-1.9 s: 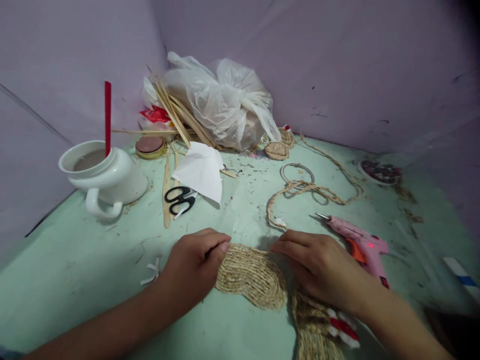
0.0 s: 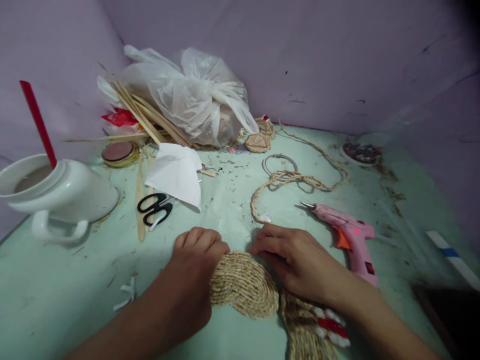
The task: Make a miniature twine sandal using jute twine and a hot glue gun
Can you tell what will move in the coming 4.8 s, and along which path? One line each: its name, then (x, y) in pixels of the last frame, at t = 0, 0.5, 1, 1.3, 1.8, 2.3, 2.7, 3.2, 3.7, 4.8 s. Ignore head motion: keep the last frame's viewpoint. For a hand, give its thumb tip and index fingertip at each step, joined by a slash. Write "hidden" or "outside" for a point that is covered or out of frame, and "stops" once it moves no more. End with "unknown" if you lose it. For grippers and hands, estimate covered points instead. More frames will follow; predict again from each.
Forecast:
plain coiled twine sole: (235, 281) (236, 280) (237, 282) (237, 283) (239, 283) (240, 283) (231, 282) (231, 277) (234, 275) (234, 293)
long strand of jute twine: (285, 177) (286, 177) (292, 177) (295, 177) (300, 178) (300, 178) (294, 178) stops
left hand: (202, 284)/(228, 268) (203, 285)/(236, 265) (205, 289)/(237, 262) (203, 287)/(237, 263) (212, 289)/(240, 271) (226, 300)/(241, 253) (220, 303)/(235, 271) (223, 300)/(232, 279) (218, 298)/(232, 276) (217, 301)/(227, 279)
right hand: (268, 256)/(249, 259) (267, 255)/(258, 265) (272, 263)/(259, 272) (271, 273)/(262, 275) (261, 295)/(258, 279) (264, 293)/(259, 281) (239, 313)/(242, 292) (238, 300)/(236, 303) (238, 301)/(236, 305) (239, 258)/(239, 269)

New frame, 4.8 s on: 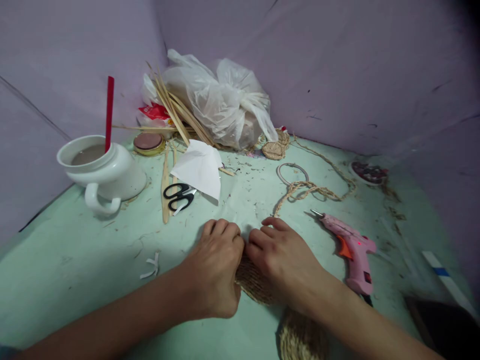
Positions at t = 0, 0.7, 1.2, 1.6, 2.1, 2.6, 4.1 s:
plain coiled twine sole: (247, 277) (249, 269) (243, 259) (244, 259) (244, 259) (250, 259) (243, 265)
left hand: (232, 282)/(242, 264) (237, 285)/(246, 261) (232, 271)/(234, 252) (234, 269)/(235, 250) (233, 269)/(234, 253) (243, 277)/(238, 263) (229, 286)/(235, 265)

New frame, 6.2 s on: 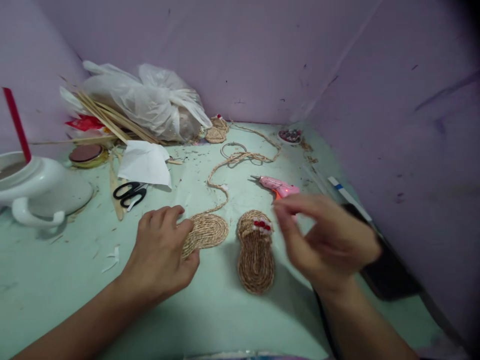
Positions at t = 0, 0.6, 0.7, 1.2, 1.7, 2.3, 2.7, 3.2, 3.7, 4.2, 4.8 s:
plain coiled twine sole: (199, 233) (206, 223) (207, 224) (199, 222) (211, 215) (200, 225) (202, 226) (202, 227) (202, 226) (201, 219) (204, 219)
left hand: (193, 245)/(191, 232) (208, 230)/(195, 221) (209, 226)/(192, 214) (189, 224)/(180, 199) (215, 229)/(195, 195) (193, 234)/(187, 214) (196, 228)/(187, 215) (195, 237)/(190, 218) (194, 237)/(192, 221) (192, 230)/(192, 201) (194, 230)/(192, 197)
right hand: (261, 222)/(257, 220) (298, 187)/(295, 185) (289, 189)/(285, 189) (295, 181)/(291, 175) (274, 198)/(270, 196) (287, 188)/(288, 184) (325, 176)/(325, 173) (310, 179)/(315, 178) unknown

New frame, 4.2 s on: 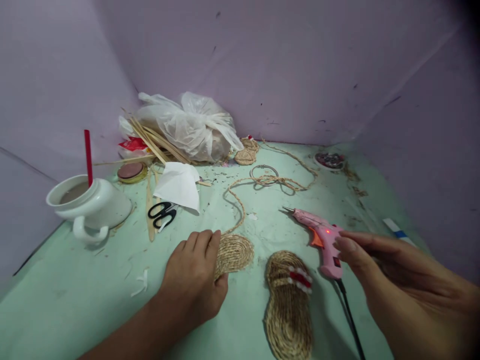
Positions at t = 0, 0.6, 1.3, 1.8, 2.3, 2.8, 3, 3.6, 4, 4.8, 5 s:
plain coiled twine sole: (229, 256) (232, 257) (231, 256) (231, 256) (222, 267) (221, 268) (223, 266) (229, 274) (239, 280) (247, 273) (243, 278)
twine sandal with red and white beads: (288, 304) (288, 304) (288, 304) (288, 304) (288, 304) (288, 304) (288, 304) (288, 304) (288, 304) (285, 287) (286, 286)
left hand: (218, 265)/(220, 232) (220, 266)/(222, 229) (221, 261)/(218, 229) (222, 260)/(216, 227) (204, 240)/(199, 228) (203, 255)/(200, 268) (209, 255)/(205, 267) (227, 265)/(216, 275) (224, 276)/(223, 264) (242, 300)/(248, 270) (224, 272)/(235, 255)
right hand: (341, 239)/(349, 232) (345, 248)/(350, 243) (364, 249)/(361, 240) (364, 250)/(363, 240) (360, 251)/(359, 241) (258, 325)/(246, 292) (239, 324)/(226, 288) (253, 323)/(245, 283) (336, 350)/(328, 319) (295, 342)/(283, 326) (302, 354)/(291, 339)

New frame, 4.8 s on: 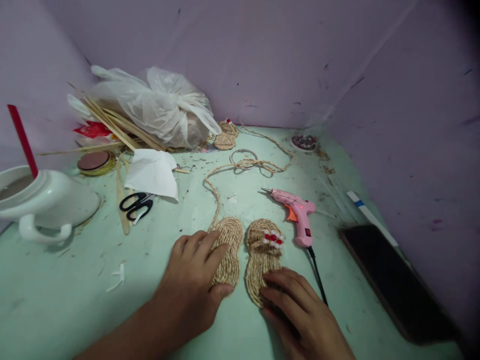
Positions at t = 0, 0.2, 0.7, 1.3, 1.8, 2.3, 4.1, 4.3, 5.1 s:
plain coiled twine sole: (227, 253) (222, 258) (227, 257) (228, 261) (223, 257) (226, 254) (226, 264) stops
twine sandal with red and white beads: (263, 261) (264, 260) (262, 255) (263, 259) (263, 262) (263, 261) (263, 249) stops
left hand: (224, 278)/(229, 250) (203, 254)/(214, 237) (215, 256)/(228, 234) (226, 250)/(237, 240) (209, 290)/(222, 264) (217, 288)/(226, 260) (209, 264)/(222, 256) (210, 264)/(224, 256) (217, 281)/(225, 251)
right hand: (272, 305)/(261, 294) (277, 314)/(267, 304) (237, 320)/(231, 285) (254, 307)/(233, 290) (275, 306)/(270, 288) (274, 306)/(270, 293) unknown

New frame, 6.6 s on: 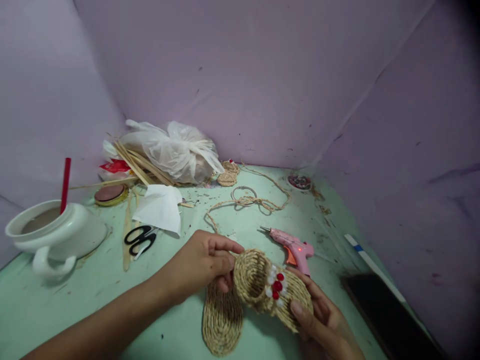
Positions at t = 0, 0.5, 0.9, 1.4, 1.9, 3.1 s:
left hand: (241, 262)/(244, 254) (227, 278)/(243, 267) (230, 281)/(243, 268) (227, 281)/(241, 272) (231, 279)/(240, 273) (238, 266)/(238, 258)
right hand: (294, 296)/(288, 270) (292, 296)/(288, 271) (292, 296)/(288, 271) (291, 297)/(287, 272) (290, 297)/(285, 271) (292, 303)/(288, 280)

